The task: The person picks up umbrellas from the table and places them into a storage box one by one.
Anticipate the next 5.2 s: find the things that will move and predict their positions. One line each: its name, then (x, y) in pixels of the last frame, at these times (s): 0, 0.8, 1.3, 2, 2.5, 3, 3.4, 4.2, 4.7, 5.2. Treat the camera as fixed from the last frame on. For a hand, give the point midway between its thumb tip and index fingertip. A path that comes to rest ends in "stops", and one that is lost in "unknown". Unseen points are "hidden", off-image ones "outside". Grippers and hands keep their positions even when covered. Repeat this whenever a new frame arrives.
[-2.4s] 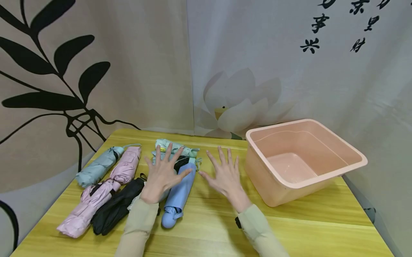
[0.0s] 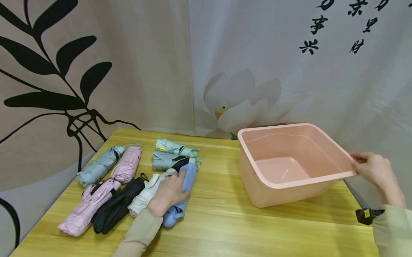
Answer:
pink plastic storage box: (292, 165) (270, 167) (259, 170) (249, 174) (250, 175) (250, 175) (250, 175) (250, 176) (247, 177) (243, 177)
periwinkle blue folded umbrella: (182, 195) (182, 195) (182, 195) (181, 195) (181, 194) (180, 195) (179, 194) (175, 176) (170, 163) (174, 151)
left hand: (184, 179) (184, 178) (185, 178) (185, 179) (186, 180) (185, 181) (183, 180) (178, 165) (172, 154) (175, 145)
right hand: (348, 158) (325, 170) (316, 178) (308, 189) (295, 154) (292, 154) (293, 156) (293, 157) (293, 157) (289, 157)

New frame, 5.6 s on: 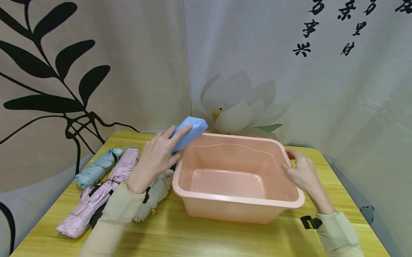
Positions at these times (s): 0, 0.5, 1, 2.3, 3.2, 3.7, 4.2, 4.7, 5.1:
periwinkle blue folded umbrella: (180, 141) (201, 134) (224, 131) (254, 144) (249, 154) (249, 161) (247, 169) (234, 177) (234, 177)
left hand: (182, 139) (203, 135) (226, 134) (256, 148) (250, 155) (249, 166) (246, 173) (246, 169) unknown

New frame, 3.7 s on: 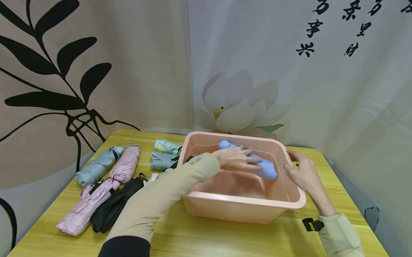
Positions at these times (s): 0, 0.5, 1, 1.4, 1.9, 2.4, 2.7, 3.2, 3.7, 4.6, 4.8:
periwinkle blue folded umbrella: (251, 161) (249, 168) (236, 177) stops
off-white folded umbrella: (153, 178) (153, 178) (153, 178) (153, 178) (153, 178) (153, 178) (153, 178) (153, 178) (154, 193) stops

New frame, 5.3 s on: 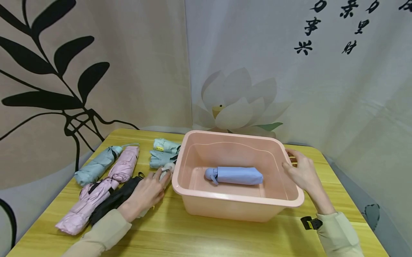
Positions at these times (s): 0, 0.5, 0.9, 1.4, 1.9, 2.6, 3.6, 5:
off-white folded umbrella: (153, 188) (153, 182) (152, 177) (150, 173) (153, 164) (166, 151) (196, 140) (241, 147)
left hand: (164, 180) (163, 173) (162, 167) (161, 163) (163, 156) (175, 144) (203, 136) (250, 148)

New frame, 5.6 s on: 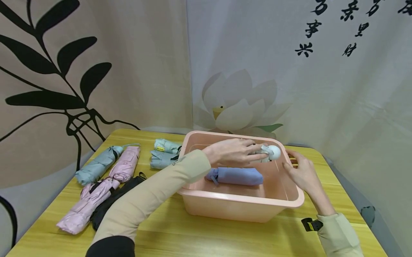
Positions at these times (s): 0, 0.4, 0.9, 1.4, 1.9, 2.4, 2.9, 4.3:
off-white folded umbrella: (247, 153) (247, 160) (248, 171) (232, 189) stops
left hand: (255, 160) (257, 164) (255, 177) (254, 174) (253, 158) (219, 135) (183, 138) (174, 165)

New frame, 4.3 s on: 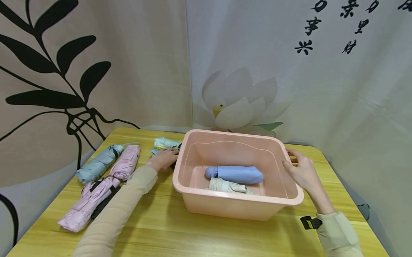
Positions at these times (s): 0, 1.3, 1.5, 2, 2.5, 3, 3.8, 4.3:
light blue and black folded umbrella: (167, 157) (163, 139) (162, 135) (160, 125) (167, 115) (185, 107) (228, 121) (241, 133)
left hand: (174, 163) (170, 141) (168, 136) (164, 124) (174, 115) (193, 107) (235, 119) (247, 134)

